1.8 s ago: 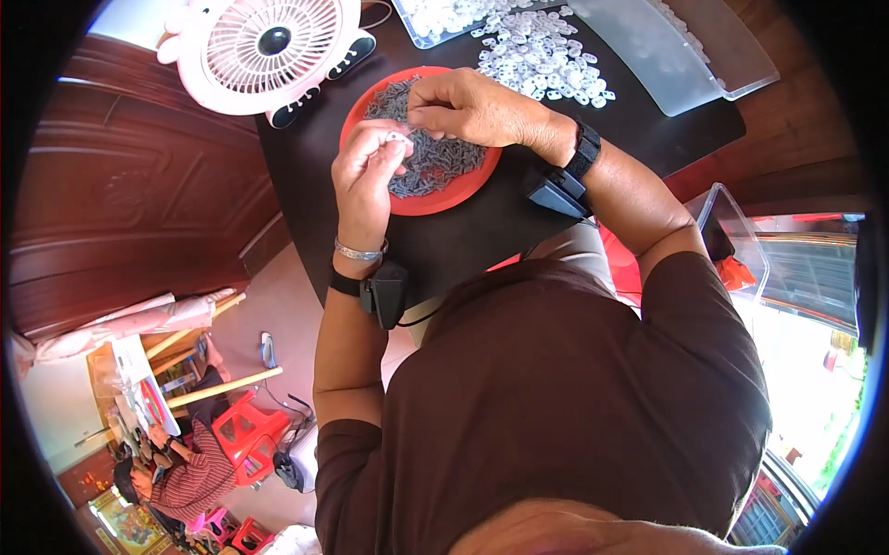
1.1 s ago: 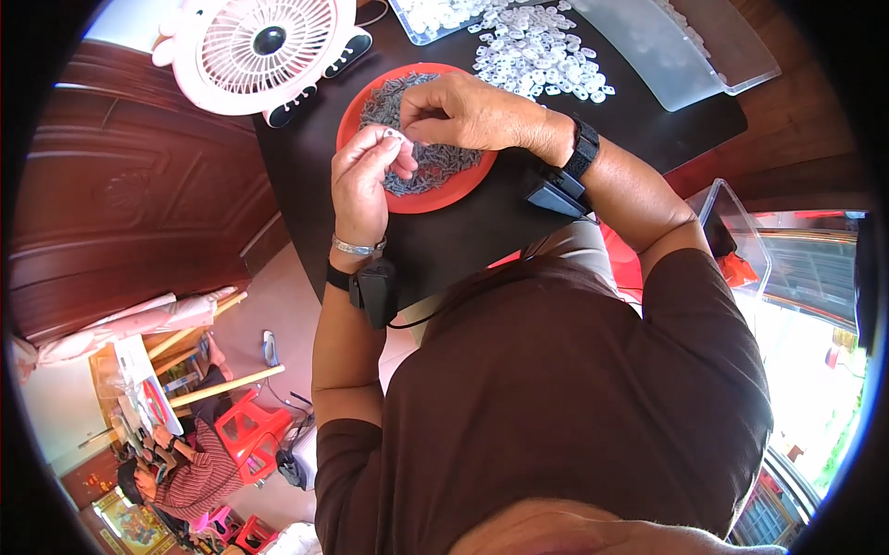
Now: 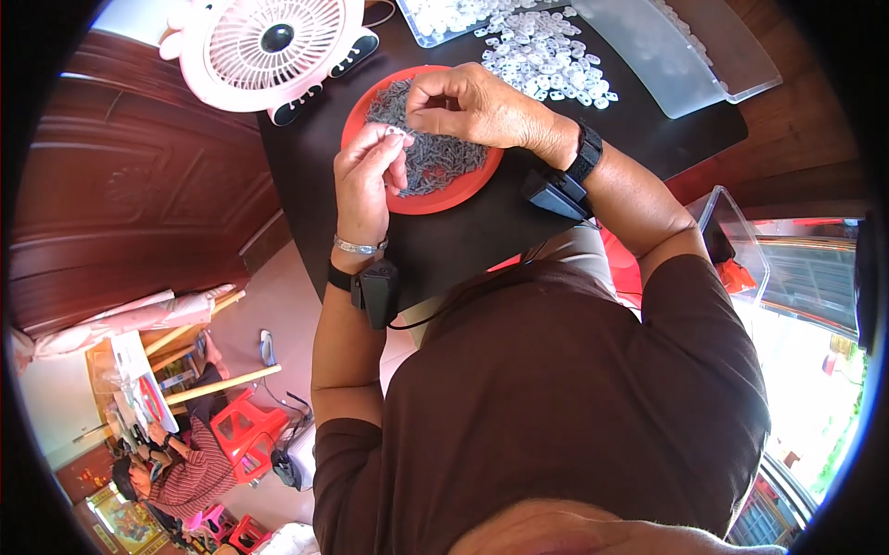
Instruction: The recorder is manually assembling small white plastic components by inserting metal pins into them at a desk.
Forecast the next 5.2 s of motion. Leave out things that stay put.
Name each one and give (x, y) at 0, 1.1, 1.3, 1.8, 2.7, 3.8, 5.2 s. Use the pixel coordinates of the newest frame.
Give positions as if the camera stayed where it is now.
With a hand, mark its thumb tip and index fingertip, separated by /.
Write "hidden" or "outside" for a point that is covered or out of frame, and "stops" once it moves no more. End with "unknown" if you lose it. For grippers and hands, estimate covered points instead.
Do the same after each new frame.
small white plastic base piece: (399, 133) (402, 136) (405, 137) (407, 138) (408, 143) (396, 136) (377, 130)
left hand: (392, 134)/(409, 144) (400, 139)/(411, 151) (405, 141)/(413, 152) (408, 142)/(416, 156) (410, 144)/(417, 162) (392, 137)/(400, 156) (375, 134)/(396, 143)
right hand: (415, 122)/(418, 120) (416, 129)/(413, 124) (417, 130)/(417, 127) (420, 135)/(423, 130) (418, 136)/(419, 129) (538, 13)/(542, 8) (410, 135)/(390, 123)

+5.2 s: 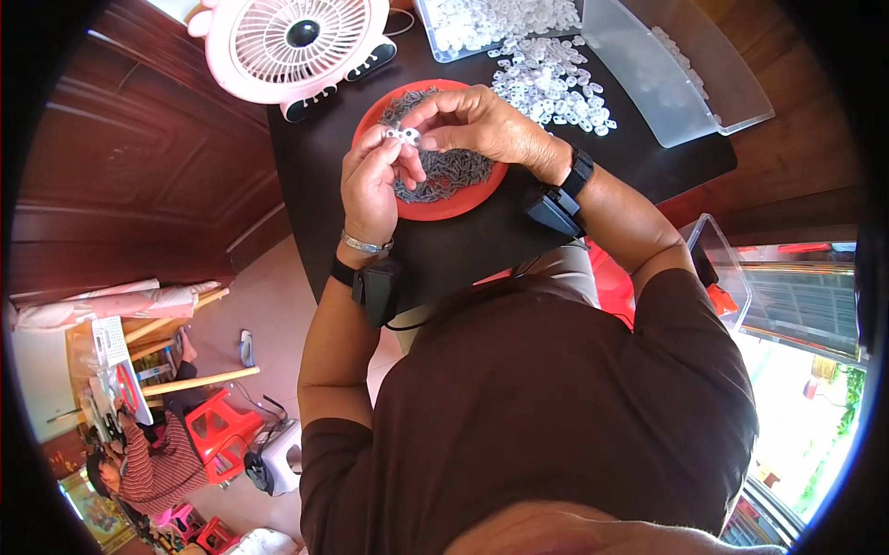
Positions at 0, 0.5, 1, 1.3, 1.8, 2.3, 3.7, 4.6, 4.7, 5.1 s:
small white plastic base piece: (393, 135) (401, 137) (407, 139) (409, 141) (409, 141) (409, 136) (413, 149) (409, 139) (431, 95) hidden
small white plastic cover piece: (411, 136) (414, 138) (416, 121) (414, 125) (416, 125) (409, 131) (413, 147) (409, 138) (432, 93) hidden
right hand: (423, 143)/(406, 130) (422, 143)/(411, 138) (425, 117)/(414, 115) (425, 122)/(413, 118) (425, 122)/(416, 118) (422, 149)/(409, 131) (413, 171)/(405, 144) (417, 157)/(412, 128) (439, 113)/(443, 84) outside

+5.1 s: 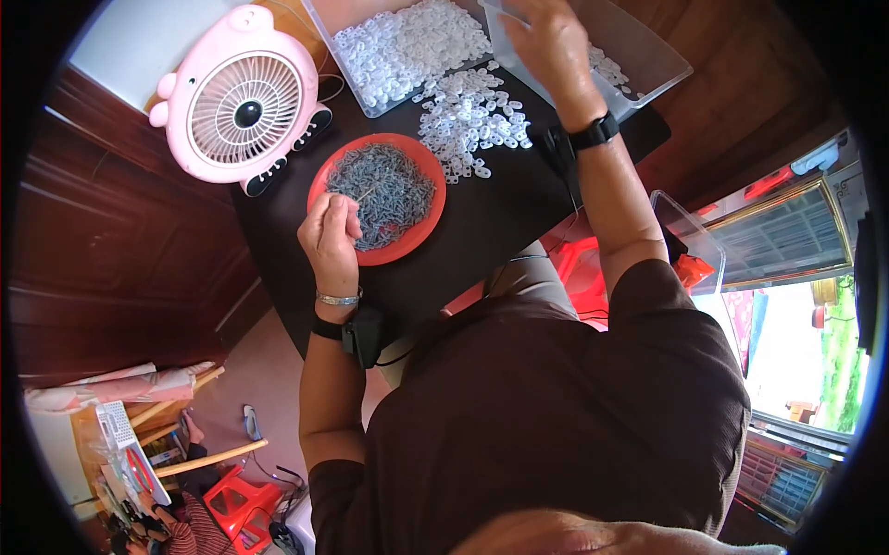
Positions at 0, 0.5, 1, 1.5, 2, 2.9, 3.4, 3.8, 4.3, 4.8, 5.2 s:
small white plastic base piece: hidden hidden hidden hidden hidden (379, 193) (372, 197) (359, 194) (348, 195) (355, 197) (365, 199)
right hand: (501, 18)/(507, 5) (487, 86)/(492, 81) (481, 170)/(484, 157) (466, 124)/(469, 113) (471, 173)/(473, 161) (381, 187)/(376, 185) (371, 187)/(365, 180) (371, 205)/(359, 188) (397, 207)/(392, 197) (376, 182)/(383, 175) (369, 187)/(374, 190)

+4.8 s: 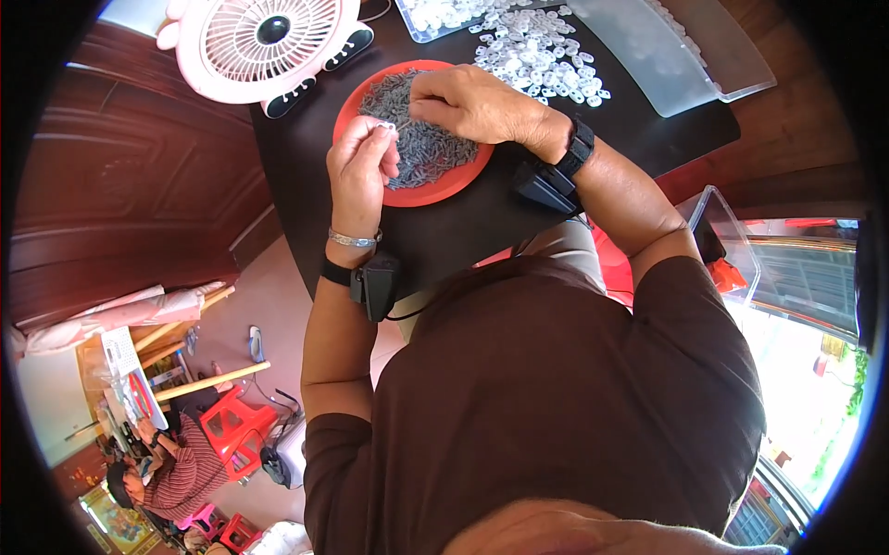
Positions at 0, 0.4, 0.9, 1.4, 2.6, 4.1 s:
small white plastic base piece: (389, 128) (401, 131) (404, 135) (409, 139) (387, 128) (387, 130)
left hand: (383, 125)/(394, 137) (394, 131)/(405, 142) (400, 135)/(405, 149) (406, 142)/(400, 154) (383, 129)/(389, 143) (384, 130)/(392, 144)
right hand: (416, 113)/(424, 106) (407, 117)/(413, 121) (411, 125)/(410, 122) (415, 128)/(419, 126) (498, 93)/(502, 85) (517, 51)/(511, 44)

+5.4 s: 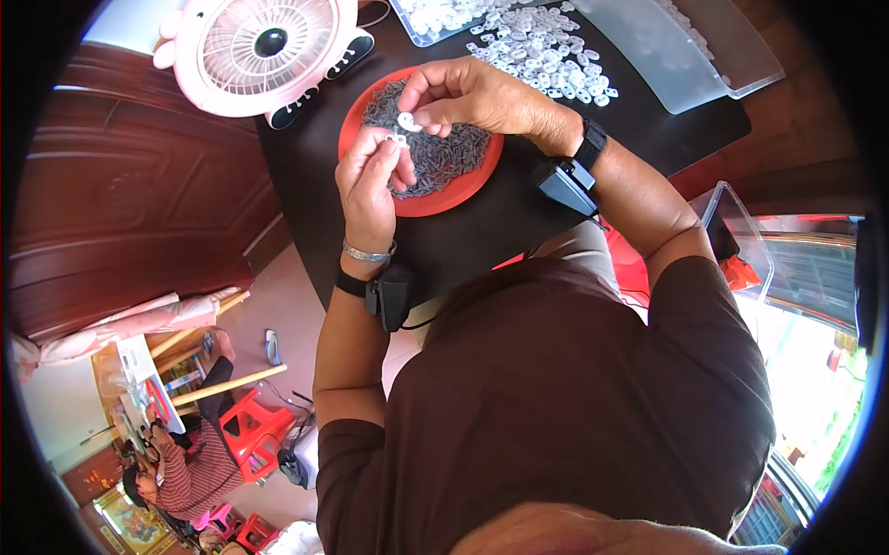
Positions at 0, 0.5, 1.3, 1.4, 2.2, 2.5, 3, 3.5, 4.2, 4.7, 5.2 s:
small white plastic cover piece: (408, 122) (408, 120) (396, 121) (396, 120) (400, 124) (401, 123) (401, 127) (397, 131) (402, 140) (404, 143) (397, 133)
right hand: (417, 120)/(403, 114) (409, 127)/(405, 122) (408, 116)/(401, 111) (408, 116)/(401, 111) (413, 122)/(402, 117) (412, 120)/(404, 118) (413, 124)/(404, 122) (408, 152)/(400, 130) (409, 159)/(395, 135) (407, 162)/(399, 143) (406, 156)/(393, 128)

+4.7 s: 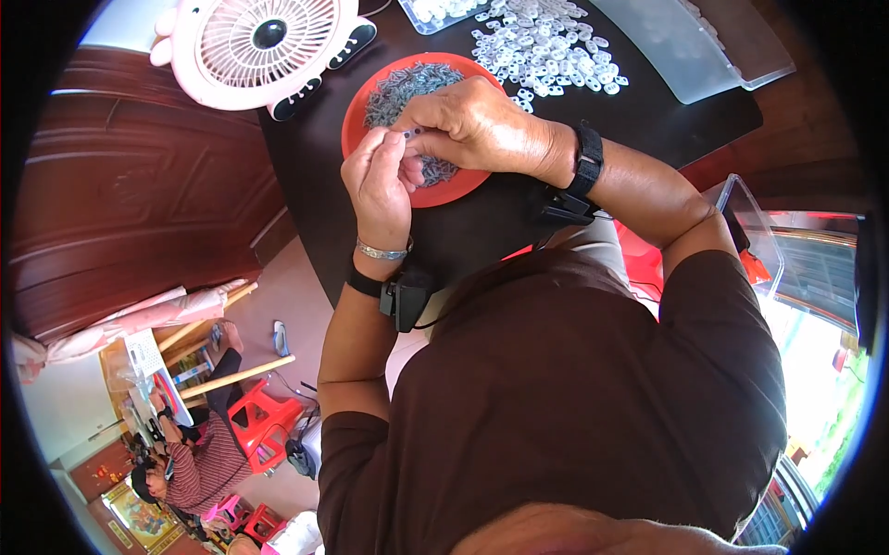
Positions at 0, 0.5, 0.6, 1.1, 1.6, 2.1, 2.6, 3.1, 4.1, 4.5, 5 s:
small white plastic base piece: hidden hidden hidden hidden hidden hidden (534, 29) (423, 111) (404, 115) (396, 118) (403, 119)
thin metal needle tool: hidden hidden hidden hidden (420, 120) (418, 120) (419, 120) (411, 117) (395, 112) hidden hidden
left hand: (393, 132)/(416, 142) (390, 122)/(408, 136) (382, 124)/(401, 139) (391, 123)/(406, 137) (389, 122)/(405, 135) (392, 120)/(405, 134) (389, 119)/(402, 130) (398, 120)/(415, 129) (394, 119)/(411, 122) (390, 121)/(409, 129) (408, 122)/(414, 128)
right hand: (414, 152)/(405, 132) (413, 145)/(399, 116) (412, 134)/(401, 106) outside (545, 87)/(535, 68) (537, 59)/(536, 55) (528, 31)/(531, 25) (433, 106)/(420, 95) (408, 117)/(396, 106) (407, 118)/(405, 112) (421, 120)/(427, 118)

